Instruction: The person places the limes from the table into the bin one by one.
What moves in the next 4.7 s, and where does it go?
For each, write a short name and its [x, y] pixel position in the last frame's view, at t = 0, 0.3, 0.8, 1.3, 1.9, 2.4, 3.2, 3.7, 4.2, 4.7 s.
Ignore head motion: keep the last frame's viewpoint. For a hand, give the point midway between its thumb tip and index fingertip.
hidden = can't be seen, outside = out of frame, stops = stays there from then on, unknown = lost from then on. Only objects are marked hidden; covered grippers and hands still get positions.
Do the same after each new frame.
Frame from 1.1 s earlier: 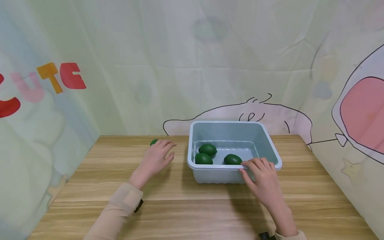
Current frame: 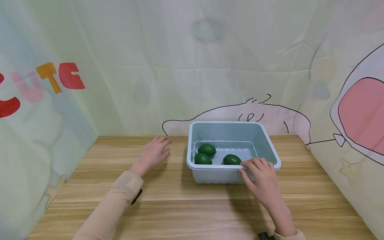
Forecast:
green lime: hidden hidden hidden [157, 146] [157, 145] [158, 148] [160, 150] [165, 151] [168, 152] [170, 149]
left hand: [164, 144] [164, 143] [163, 142] [158, 145] [156, 146] [156, 148] [161, 149] [165, 150] [169, 151] [171, 148]

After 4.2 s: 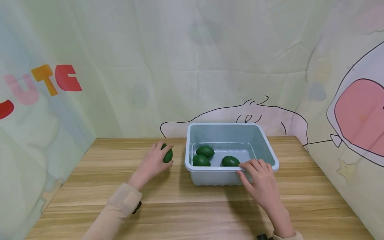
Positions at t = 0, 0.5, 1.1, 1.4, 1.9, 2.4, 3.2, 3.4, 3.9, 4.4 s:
green lime: [166, 154] [169, 151] [174, 145] [176, 140] [184, 136] [194, 135] [212, 140] [214, 142] [218, 149] [222, 151]
left hand: [167, 153] [169, 150] [174, 144] [176, 139] [184, 135] [194, 135] [213, 142] [215, 144] [218, 151] [215, 147]

